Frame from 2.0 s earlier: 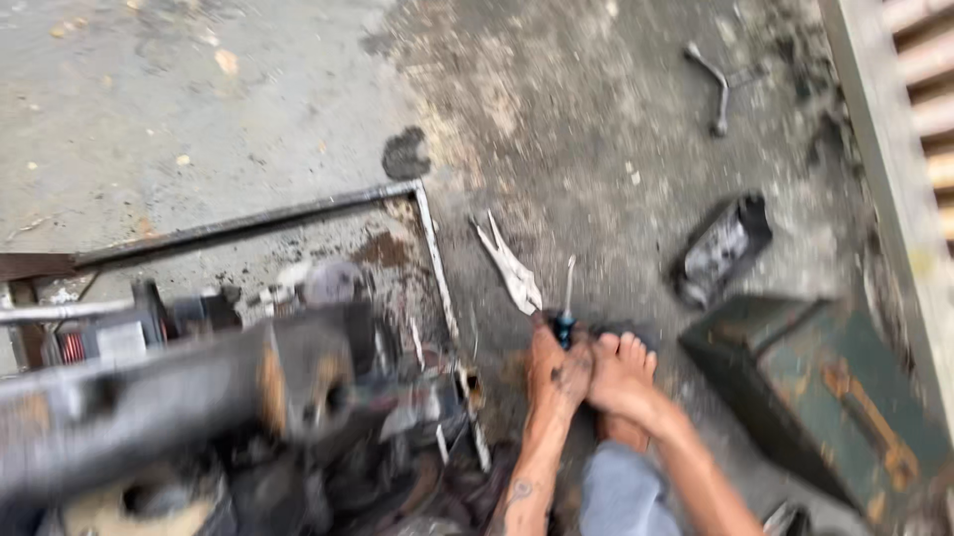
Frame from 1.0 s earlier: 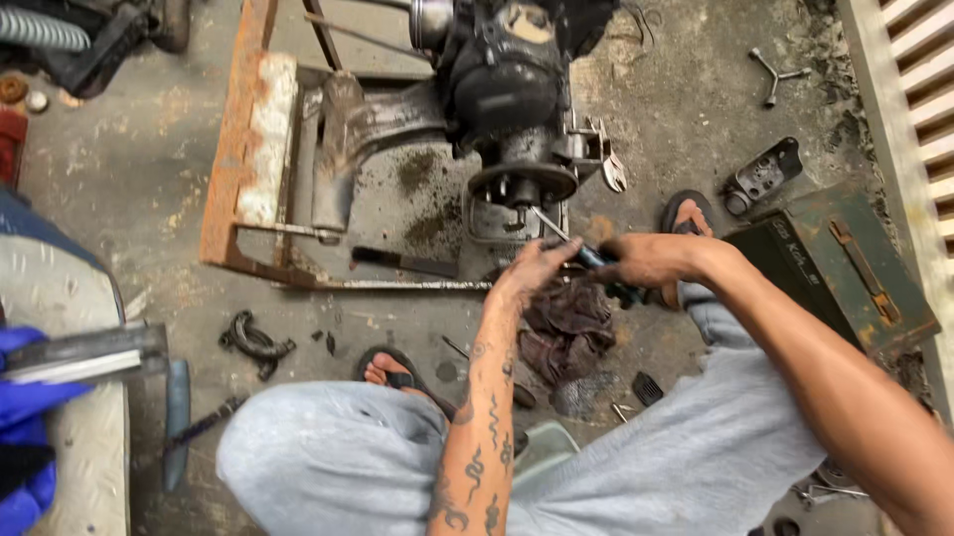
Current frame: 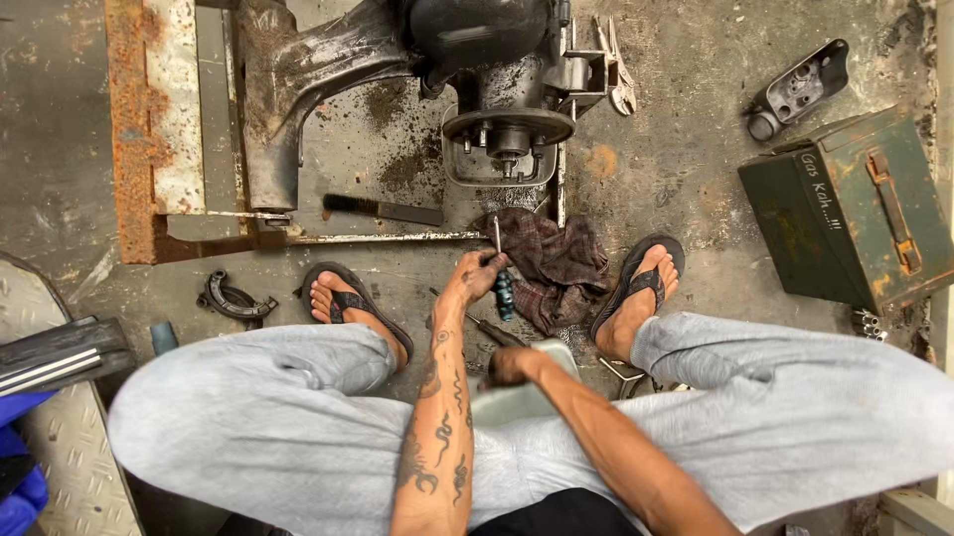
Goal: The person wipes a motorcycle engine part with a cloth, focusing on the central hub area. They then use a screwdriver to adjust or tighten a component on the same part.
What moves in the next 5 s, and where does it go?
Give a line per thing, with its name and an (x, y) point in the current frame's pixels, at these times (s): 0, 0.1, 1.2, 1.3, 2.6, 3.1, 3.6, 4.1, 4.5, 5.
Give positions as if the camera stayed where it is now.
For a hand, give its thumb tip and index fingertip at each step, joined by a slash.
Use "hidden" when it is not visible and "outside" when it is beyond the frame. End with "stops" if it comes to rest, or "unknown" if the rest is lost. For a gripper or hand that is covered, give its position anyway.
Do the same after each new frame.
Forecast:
blue-handled screwdriver: (502, 277) (499, 277) (561, 230) (556, 200) (545, 196) (551, 198) (549, 198) (551, 195) (550, 192) (545, 203)
left hand: (502, 259)/(496, 260) (502, 254)/(496, 255) (567, 199)/(557, 230) (565, 186)/(556, 210) (552, 170)/(561, 187) (554, 170)/(562, 186) (552, 170)/(559, 187) (545, 165)/(556, 179) (550, 168)/(568, 182) (549, 165)/(567, 178)
right hand: (486, 405)/(492, 405) (485, 382)/(501, 383) (565, 204)/(550, 225) (557, 203)/(542, 223) (557, 195)/(547, 223) (555, 194)/(541, 226) (555, 193)/(541, 224) (566, 187)/(563, 230) (543, 199)/(528, 223) (557, 187)/(541, 221)

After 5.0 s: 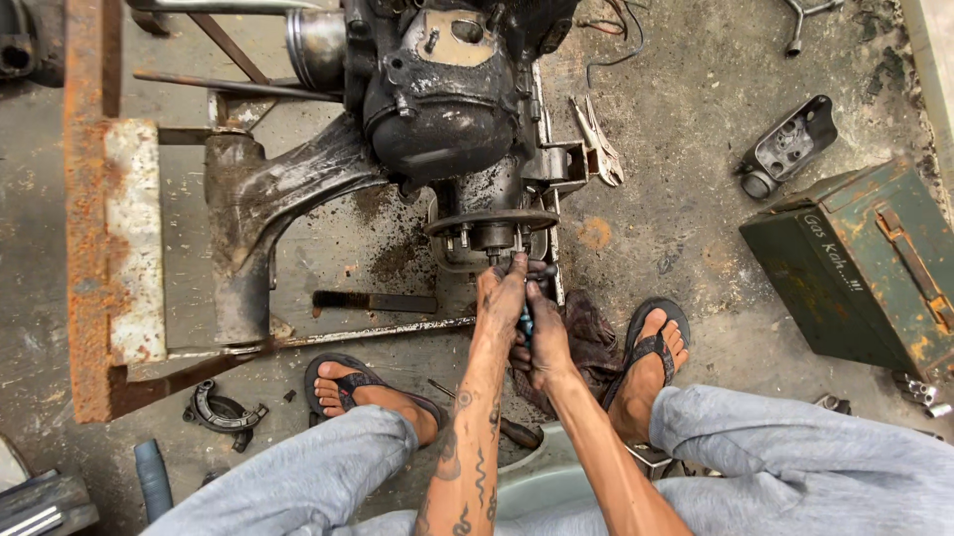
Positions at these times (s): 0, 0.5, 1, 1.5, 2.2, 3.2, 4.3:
blue-handled screwdriver: (523, 295) (527, 285) (529, 301) (524, 294) (528, 282) (558, 335) (549, 349)
left hand: (522, 255)/(545, 264) (524, 252)/(529, 263) (498, 244)/(493, 251) (512, 212)/(510, 207) (513, 209)/(513, 206) (544, 294)/(551, 283) (529, 302)/(532, 298)
right hand: (533, 280)/(520, 314) (520, 293)/(521, 297) (541, 282)/(521, 307) (542, 276)/(505, 283) (526, 286)/(511, 317) (562, 336)/(534, 364) (542, 341)/(532, 360)

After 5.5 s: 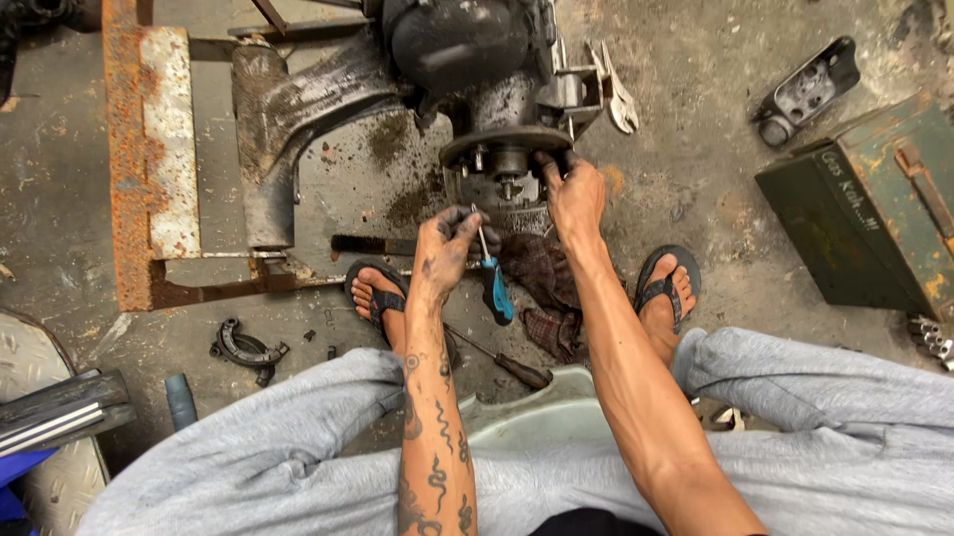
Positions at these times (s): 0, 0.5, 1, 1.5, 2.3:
blue-handled screwdriver: (490, 268) (499, 273) (494, 242) (495, 225) (493, 226)
left hand: (482, 214)/(492, 220) (488, 218)/(498, 213) (480, 185)/(484, 180) (491, 181)/(480, 173) (494, 177)/(483, 175)
right hand: (538, 156)/(539, 182) (545, 160)/(561, 187) (487, 252)/(484, 256) (495, 219)/(477, 232) (495, 212)/(477, 228)

